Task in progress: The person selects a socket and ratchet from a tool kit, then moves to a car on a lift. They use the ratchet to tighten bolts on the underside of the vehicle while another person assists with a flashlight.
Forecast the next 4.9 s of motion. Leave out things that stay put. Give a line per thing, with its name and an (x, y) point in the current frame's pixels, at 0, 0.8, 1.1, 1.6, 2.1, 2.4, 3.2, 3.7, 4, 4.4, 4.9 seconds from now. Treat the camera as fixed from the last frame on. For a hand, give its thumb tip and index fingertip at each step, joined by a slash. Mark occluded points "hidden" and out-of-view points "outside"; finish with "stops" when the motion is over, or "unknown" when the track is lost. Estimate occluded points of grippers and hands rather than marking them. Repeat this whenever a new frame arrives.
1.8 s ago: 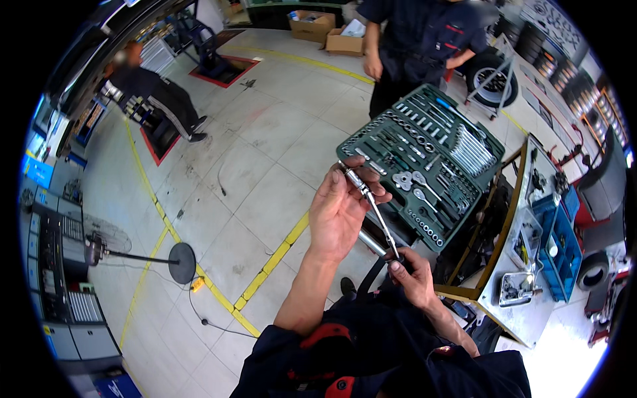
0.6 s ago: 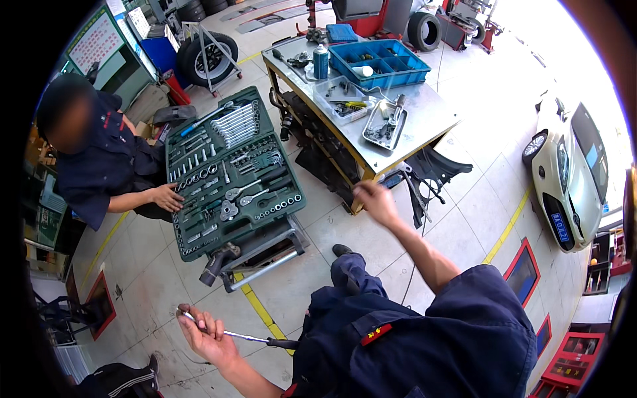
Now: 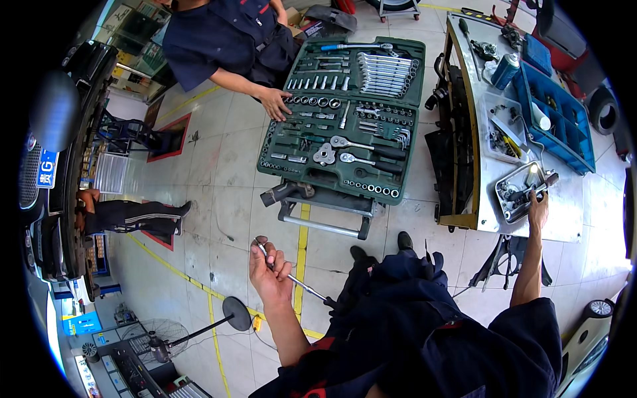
long socket driver with black handle: (298, 282) (298, 262) (299, 263) (304, 267) (305, 274) (299, 291) (284, 278) (268, 266) (263, 265) (261, 263) (266, 258)
left hand: (253, 245)/(264, 239) (252, 221)/(261, 213) (251, 223)/(260, 214) (254, 234)/(260, 226) (253, 246)/(260, 237) (245, 266)/(251, 257) (236, 257)/(242, 248) (229, 241)/(237, 232) (224, 239)/(231, 231) (222, 238)/(229, 230) (227, 229)/(233, 222)
right hand: (533, 190)/(543, 191) (535, 206)/(537, 202) (530, 201)/(532, 198) (517, 199)/(527, 186) (504, 164)/(508, 146) (414, 85)/(410, 63) (425, 173)/(425, 160) (444, 240)/(448, 231) (448, 268)/(449, 266) (442, 264)/(443, 263) (440, 268)/(441, 267)

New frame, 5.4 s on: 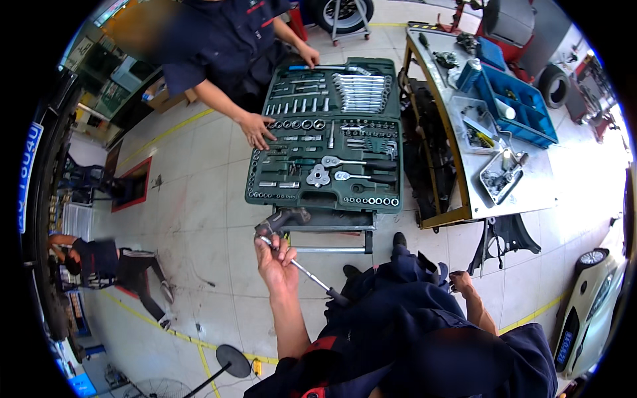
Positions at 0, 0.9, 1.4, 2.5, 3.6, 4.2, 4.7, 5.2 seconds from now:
long socket driver with black handle: (306, 272) (356, 256) (312, 244) (275, 224) (307, 203) (327, 239) (313, 271) (191, 276)
small green flashlight: (507, 159) (507, 159) (507, 159) (507, 159) (507, 159) (502, 152) (494, 140) (180, 225)
left hand: (254, 241)/(262, 232) (300, 227)/(307, 217) (265, 221)/(273, 213) (242, 197)/(250, 191) (290, 153)/(299, 151) (298, 184)/(306, 183) (258, 236)/(267, 230) (157, 252)/(168, 237)
right hand: (450, 275)/(449, 276) (467, 270)/(465, 273) (454, 256)/(449, 260) (427, 269)/(423, 270) (458, 249)/(456, 252) (497, 155)/(503, 155) (483, 144)/(480, 145) (195, 224)/(194, 208)

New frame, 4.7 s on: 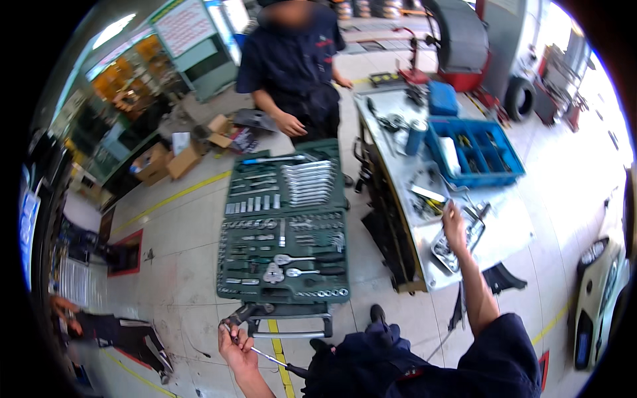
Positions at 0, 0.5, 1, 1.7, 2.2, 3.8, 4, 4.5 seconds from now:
long socket driver with black handle: (266, 356) (170, 354) (123, 319) (97, 292) (84, 279) (52, 287) stops
small green flashlight: (450, 207) (155, 322) (107, 312) (85, 294) (74, 281) (45, 282) (43, 286) (43, 287)
left hand: (218, 328)/(226, 323) (143, 334)/(151, 324) (101, 305)/(108, 298) (79, 288)/(80, 284) (71, 272)/(71, 270) (50, 277)/(47, 280) (47, 280)/(46, 285) (47, 282)/(45, 285)
right hand: (440, 212)/(439, 211) (166, 320)/(166, 307) (116, 315)/(112, 307) (112, 303)/(112, 300) (95, 289)/(95, 287) (62, 291)/(62, 291) stops

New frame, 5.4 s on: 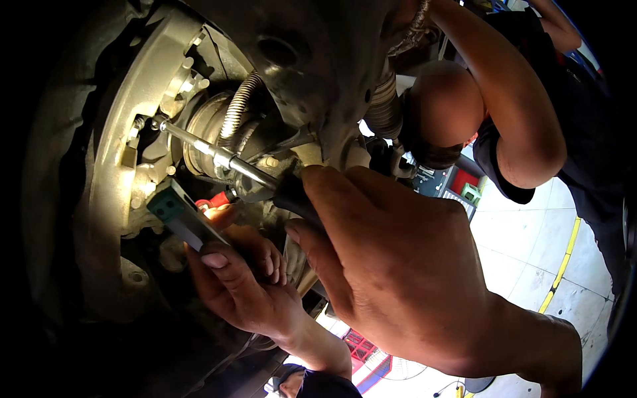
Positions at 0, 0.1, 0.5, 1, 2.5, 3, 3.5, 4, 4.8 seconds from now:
long socket driver with black handle: (244, 167) (238, 168) (227, 164) (222, 168) (185, 151) (189, 154) (179, 139) (211, 169) (273, 210)
small green flashlight: (189, 223) (194, 227) (186, 223) (193, 225) (159, 235) (161, 239) (147, 231) (180, 240) (188, 255)
left hand: (191, 255)/(216, 205) (195, 256)/(217, 209) (188, 257)/(216, 213) (199, 259)/(221, 217) (175, 281)/(175, 250) (178, 282)/(177, 255) (176, 280)/(174, 234) (183, 269)/(196, 236) (200, 252)/(228, 224)
right hand: (299, 245)/(332, 208) (266, 250)/(330, 221) (288, 232)/(293, 184) (241, 237)/(283, 211) (211, 243)/(236, 216) (223, 259)/(235, 250) (208, 252)/(227, 242) (244, 259)/(270, 252) (350, 313)/(376, 255)

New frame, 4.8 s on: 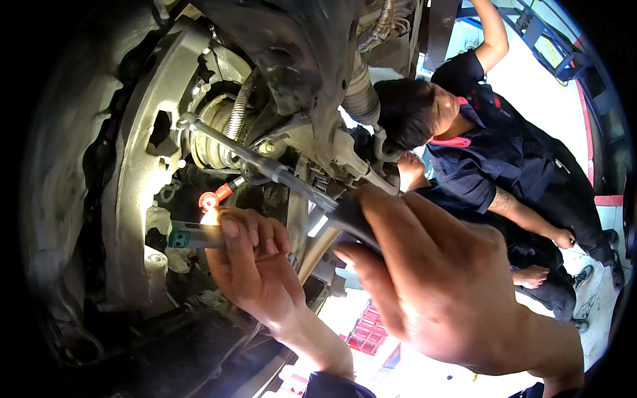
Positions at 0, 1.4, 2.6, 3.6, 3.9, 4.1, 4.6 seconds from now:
long socket driver with black handle: (284, 177) (469, 266) (503, 223) (509, 225) (513, 226) (512, 230) (524, 213)
small green flashlight: (202, 236) (339, 201) hidden outside (393, 8) (396, 39) (399, 54)
left hand: (214, 231)/(237, 204) (359, 181)/(378, 177) (363, 38)/(366, 44) (393, 6)/(391, 24) (413, 19)/(410, 39) (418, 44)/(409, 64) (424, 54)/(428, 70)
right hand: (358, 258)/(372, 202) (532, 320)/(537, 288) (549, 234)/(539, 221) (557, 231)/(547, 216) (559, 230)/(547, 214) (556, 234)/(545, 220) (567, 221)/(558, 205)

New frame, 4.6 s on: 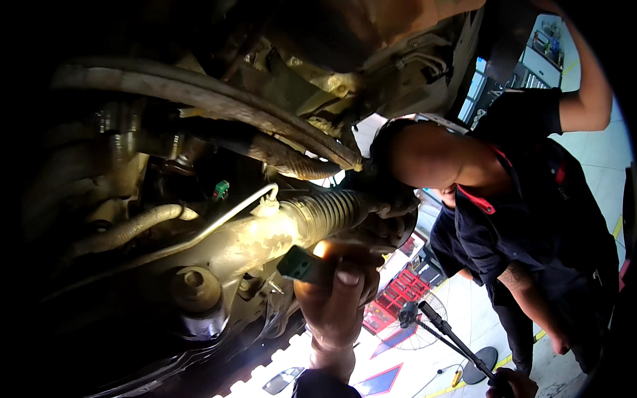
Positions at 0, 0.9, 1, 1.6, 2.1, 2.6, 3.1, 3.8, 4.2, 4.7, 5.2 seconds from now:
long socket driver with black handle: (468, 352) (529, 354) (545, 355) (502, 394) outside outside (422, 386) (288, 324) (266, 333) (231, 347) (211, 332)
small green flashlight: (307, 268) (420, 280) (459, 283) (371, 375) (361, 356) (359, 357) (294, 356) (238, 324) (227, 322) (205, 324) (212, 321)
left hand: (344, 268)/(372, 253) (461, 284)/(474, 278) (492, 295)/(497, 288) (396, 396)/(429, 377) (377, 370)/(401, 363) (371, 369)/(396, 365) (304, 364)/(327, 358) (242, 324)/(261, 318) (231, 323)/(249, 319) (198, 321)/(207, 324) (202, 325)/(200, 316)
right hand: (492, 390)/(500, 372) outside/(558, 377) outside/(560, 383) outside outside outside outside (330, 392)/(334, 373) outside/(311, 382) (272, 376)/(240, 367) (257, 348)/(221, 344)

